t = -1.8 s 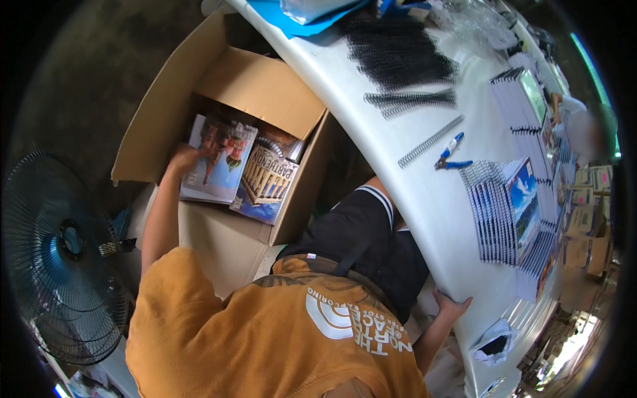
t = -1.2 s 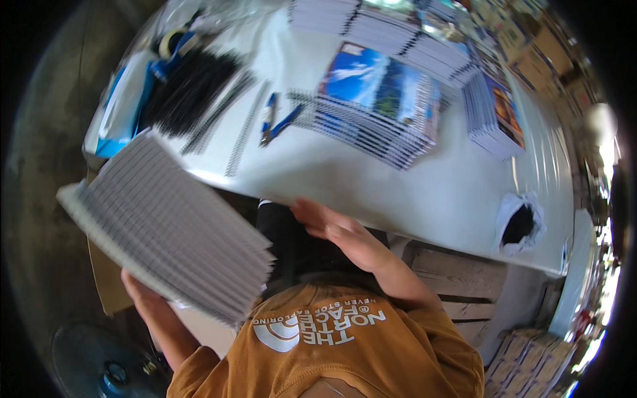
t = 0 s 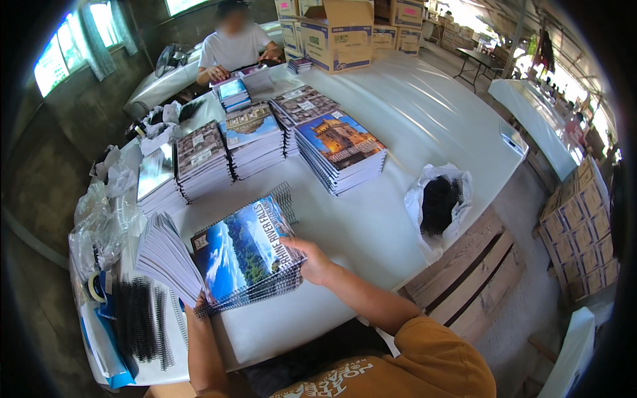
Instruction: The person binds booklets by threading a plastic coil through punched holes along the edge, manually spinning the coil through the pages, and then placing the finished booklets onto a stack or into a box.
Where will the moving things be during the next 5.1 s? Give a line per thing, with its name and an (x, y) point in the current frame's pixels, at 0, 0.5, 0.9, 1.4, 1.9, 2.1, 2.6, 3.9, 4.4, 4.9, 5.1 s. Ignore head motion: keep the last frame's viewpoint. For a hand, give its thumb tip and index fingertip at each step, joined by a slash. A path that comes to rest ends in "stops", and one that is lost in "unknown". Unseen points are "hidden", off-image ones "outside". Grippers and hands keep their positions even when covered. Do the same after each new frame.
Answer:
stack of unbound cathedral-cover booklets: (169, 257) (204, 240) (163, 243) (166, 252) (188, 246) (186, 247) (187, 262) stops
stack of spiral-bound waterfall-cover booklets: (247, 253) (282, 247) (273, 252) (278, 246) (275, 241) stops
cathedral-cover booklet with sepia back: hidden hidden hidden hidden hidden hidden (161, 264) (250, 338) (260, 314) (262, 311) (258, 318)
black plastic spiral coil: (180, 316) (180, 316) (180, 316) (180, 316) (180, 316) (180, 316) (180, 316) (180, 339) (178, 322) (194, 331) (201, 334)
left hand: (169, 277)/(191, 264) (194, 257)/(228, 245) (150, 254)/(161, 241) (146, 243)/(156, 238) (177, 235)/(180, 246) (168, 237)/(153, 235) (155, 297)/(149, 286) (170, 309)/(161, 311) (176, 324)/(186, 325) (193, 322)/(203, 325) (216, 330)/(209, 315)
right hand: (283, 239)/(268, 238) (329, 247)/(321, 231) (329, 232)/(315, 227) (331, 267)/(335, 242) (312, 282)/(332, 243) (312, 282)/(333, 244) (303, 321)/(307, 295) (276, 334)/(258, 323) (286, 309)/(275, 296) (289, 308)/(278, 293) (286, 314)/(276, 302)

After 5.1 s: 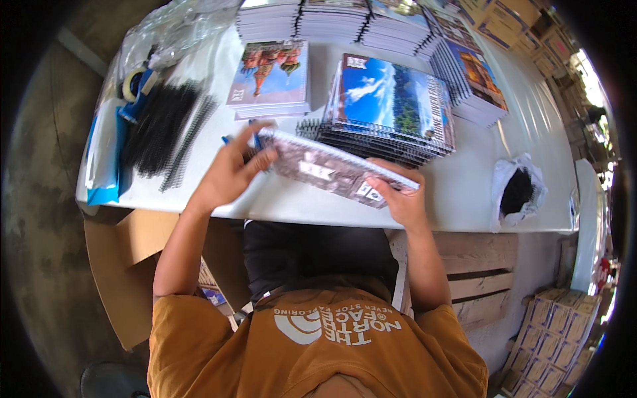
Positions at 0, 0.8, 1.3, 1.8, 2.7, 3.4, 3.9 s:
cathedral-cover booklet with sepia back: (336, 167) (308, 167) (343, 167) (337, 157) (340, 168) stops
black plastic spiral coil: (261, 149) (308, 234) (272, 163) (263, 177) (261, 157) (256, 151) (254, 144)
left hand: (277, 157)/(275, 139) (313, 236)/(303, 205) (293, 170)/(295, 165) (274, 139)/(282, 145) (249, 135)/(255, 161) (251, 144)/(251, 161) (247, 143)/(250, 152)
right hand: (369, 181)/(367, 161) (336, 192)/(331, 158) (376, 178)/(375, 161) (374, 164)/(375, 146) (377, 179)/(376, 161) (370, 180)/(369, 161) (368, 178)/(366, 160)

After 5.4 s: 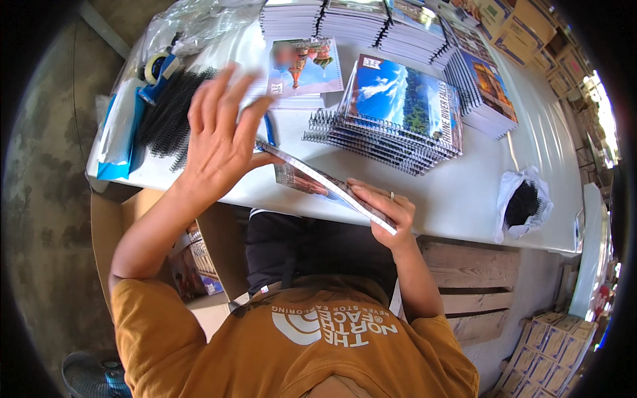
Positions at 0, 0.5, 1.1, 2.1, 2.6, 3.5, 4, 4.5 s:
cathedral-cover booklet with sepia back: (326, 186) (323, 201) (318, 195) (338, 190) (312, 200) (343, 196) (413, 102) (403, 93)
black plastic spiral coil: (259, 145) (230, 149) (247, 152) (268, 155) (275, 171) (383, 175) (401, 106) (410, 62)
left hand: (278, 155)/(265, 108) (287, 222)/(242, 158) (305, 235)/(257, 179) (348, 232)/(319, 166) (341, 253)/(328, 191) (324, 165)/(329, 154) (363, 73)/(352, 64) (365, 82)/(351, 82)
right hand: (360, 206)/(355, 188) (342, 217)/(343, 198) (340, 211)/(337, 194) (337, 201)/(334, 172) (319, 213)/(315, 183) (354, 175)/(365, 166) (517, 146)/(532, 128) (445, 130)/(449, 132)

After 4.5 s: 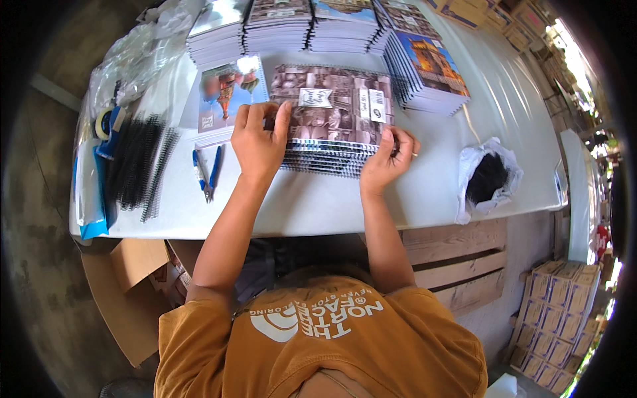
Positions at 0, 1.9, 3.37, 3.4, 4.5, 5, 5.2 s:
cathedral-cover booklet with sepia back: hidden (268, 189) (273, 182) (273, 182) (272, 197) (264, 209) (259, 218)
black plastic spiral coil: hidden hidden (200, 190) (200, 190) (199, 193) (204, 188) (177, 197)
left hand: (288, 104)/(276, 107) (238, 203)/(236, 187) (192, 167)/(194, 172) (190, 167)/(193, 171) (198, 197)/(195, 174) (237, 218)/(199, 173) (237, 231)/(179, 193)
right hand: (384, 130)/(389, 130) (295, 199)/(287, 176) (311, 188)/(300, 173) (311, 190)/(299, 174) (309, 205)/(293, 188) (295, 217)/(286, 198) (289, 228)/(281, 209)

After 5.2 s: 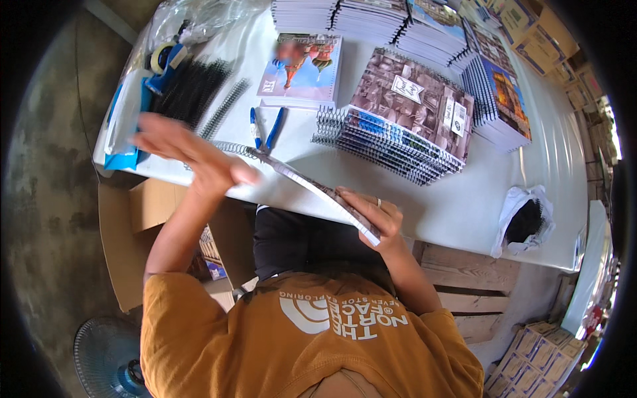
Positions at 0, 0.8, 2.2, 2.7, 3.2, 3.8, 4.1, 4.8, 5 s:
cathedral-cover booklet with sepia back: (318, 194) (322, 190) (337, 179) (318, 196) (320, 197) (320, 203) (307, 205) (334, 184) (322, 189)
black plastic spiral coil: (234, 148) (251, 149) (282, 141) (244, 155) (260, 157) (268, 162) (223, 157) (307, 139) (288, 157)
left hand: (286, 202)/(241, 144) (291, 207)/(244, 144) (306, 162)/(293, 108) (280, 211)/(219, 145) (308, 238)/(284, 192) (317, 249)/(291, 181) (304, 132)/(304, 101) (339, 157)/(310, 103) (314, 211)/(286, 139)
right hand: (345, 212)/(345, 191) (357, 208)/(352, 189) (368, 195)/(364, 175) (342, 216)/(340, 198) (336, 215)/(334, 195) (327, 212)/(327, 190) (316, 219)/(304, 204) (341, 181)/(340, 156) (332, 196)/(328, 172)

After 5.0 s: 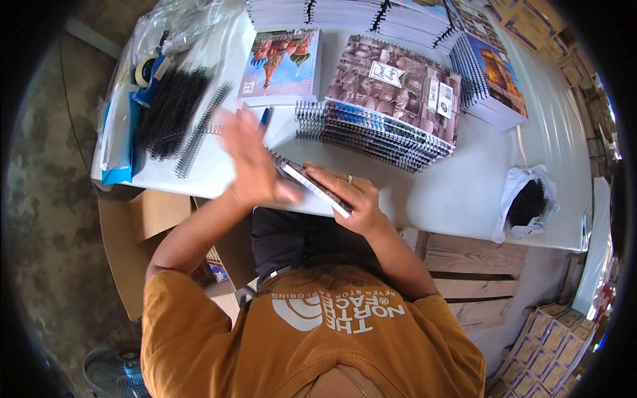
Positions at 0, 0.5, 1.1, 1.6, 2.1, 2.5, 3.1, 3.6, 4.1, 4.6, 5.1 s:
stack of spiral-bound waterfall-cover booklets: (384, 113) (384, 113) (384, 113) (384, 113) (384, 113) (384, 113) (384, 113) (388, 115) (393, 102) (391, 93) (390, 92)
cathedral-cover booklet with sepia back: (309, 186) (279, 182) (269, 174) (265, 240) (309, 213) (309, 210) (433, 68) (399, 85) (403, 73) (401, 64) (398, 65)
black plastic spiral coil: (271, 156) (237, 166) (252, 169) (347, 136) (349, 185) (350, 203) (411, 94) (387, 116) hidden hidden hidden
left hand: (302, 209)/(267, 138) (275, 234)/(241, 181) (311, 260)/(302, 208) (250, 255)/(258, 221) (296, 176)/(301, 164) (298, 190)/(298, 182) (347, 67)/(326, 62) (304, 92)/(303, 96) (310, 84)/(320, 105) (322, 73)/(312, 63) (278, 98)/(280, 69)
right hand: (321, 192)/(313, 168) (308, 206)/(298, 182) (298, 204)/(292, 176) (249, 276)/(216, 219) (314, 174)/(320, 168) (310, 200)/(316, 187) (467, 145)/(478, 141) (445, 137)/(466, 128) (462, 132)/(434, 130) (461, 103)/(460, 90) (463, 129)/(486, 118)

